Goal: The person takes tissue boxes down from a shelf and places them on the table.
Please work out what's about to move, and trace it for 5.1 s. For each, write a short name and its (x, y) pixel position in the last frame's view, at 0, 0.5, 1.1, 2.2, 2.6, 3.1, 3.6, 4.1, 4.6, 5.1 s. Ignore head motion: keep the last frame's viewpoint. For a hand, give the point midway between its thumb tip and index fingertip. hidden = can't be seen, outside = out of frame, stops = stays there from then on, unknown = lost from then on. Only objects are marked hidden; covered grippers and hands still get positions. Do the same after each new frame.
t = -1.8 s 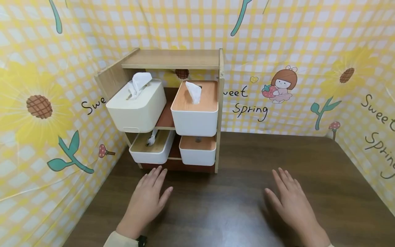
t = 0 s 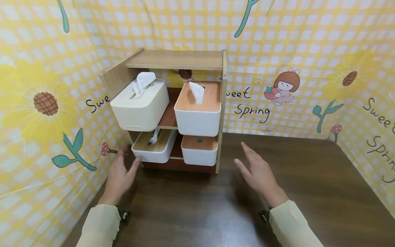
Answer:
small wooden shelf unit: (176, 110) (176, 110) (176, 110) (176, 111) (177, 112) (176, 112) (179, 112) (186, 113) (191, 112) (197, 113)
white tissue box with orange wooden lid: (198, 109) (198, 109) (198, 109) (198, 109) (198, 109) (198, 109) (206, 109) (212, 109) (219, 109) (227, 110)
left hand: (128, 152) (133, 156) (137, 155) (137, 155) (136, 155) (136, 154) (140, 156) (145, 156) (149, 156) (154, 157)

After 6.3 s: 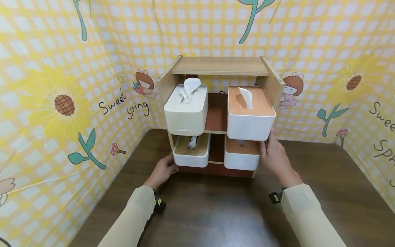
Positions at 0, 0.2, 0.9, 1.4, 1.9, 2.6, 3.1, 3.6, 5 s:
small wooden shelf unit: (218, 115) (221, 115) (229, 116) (236, 115) (241, 115) stops
white tissue box with orange wooden lid: (251, 113) (254, 113) (263, 113) (270, 113) (275, 113) stops
left hand: (173, 157) (175, 157) (181, 157) (186, 157) (189, 156) stops
right hand: (258, 130) (261, 131) (268, 131) (274, 132) (279, 132) stops

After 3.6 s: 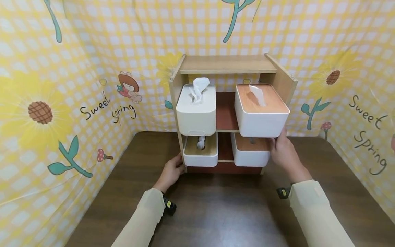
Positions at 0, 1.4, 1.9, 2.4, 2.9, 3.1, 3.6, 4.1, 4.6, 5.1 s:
right hand: (268, 129) (267, 129) (267, 126) (269, 125) (279, 122) (278, 121) (265, 114) (249, 114) (240, 112) (238, 114)

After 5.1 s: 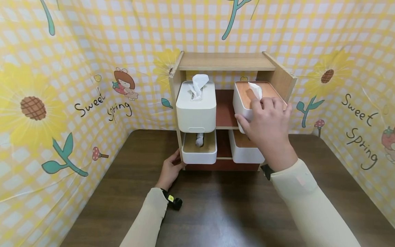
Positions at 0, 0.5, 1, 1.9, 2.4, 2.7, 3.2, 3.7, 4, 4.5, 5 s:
white tissue box with orange wooden lid: (259, 108) (260, 108) (259, 108) (257, 108) (257, 108) (257, 108) (257, 108) (255, 108) (256, 109) (256, 113) (256, 117)
right hand: (238, 111) (238, 111) (239, 108) (239, 106) (239, 110) (243, 112) (239, 111) (238, 110) (238, 111) (243, 119) (244, 122)

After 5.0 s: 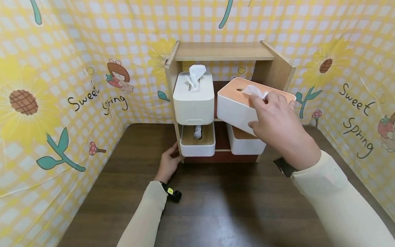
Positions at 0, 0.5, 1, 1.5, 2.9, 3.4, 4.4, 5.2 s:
white tissue box with orange wooden lid: (255, 108) (255, 111) (256, 114) (259, 117) (266, 120) (270, 121) (281, 128) (285, 134)
right hand: (243, 115) (244, 115) (248, 119) (254, 125) (266, 127) (270, 127) (283, 136) (288, 143)

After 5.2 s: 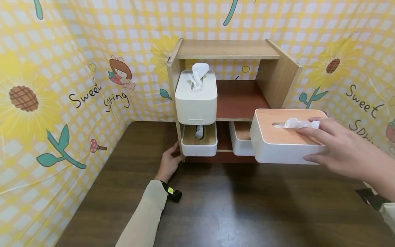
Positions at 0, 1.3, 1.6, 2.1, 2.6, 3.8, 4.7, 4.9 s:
white tissue box with orange wooden lid: (290, 136) (304, 151) (308, 154) (312, 158) (310, 158) (305, 154) (301, 151) (300, 151)
right hand: (293, 145) (310, 159) (312, 162) (314, 165) (310, 165) (304, 160) (299, 156) (297, 155)

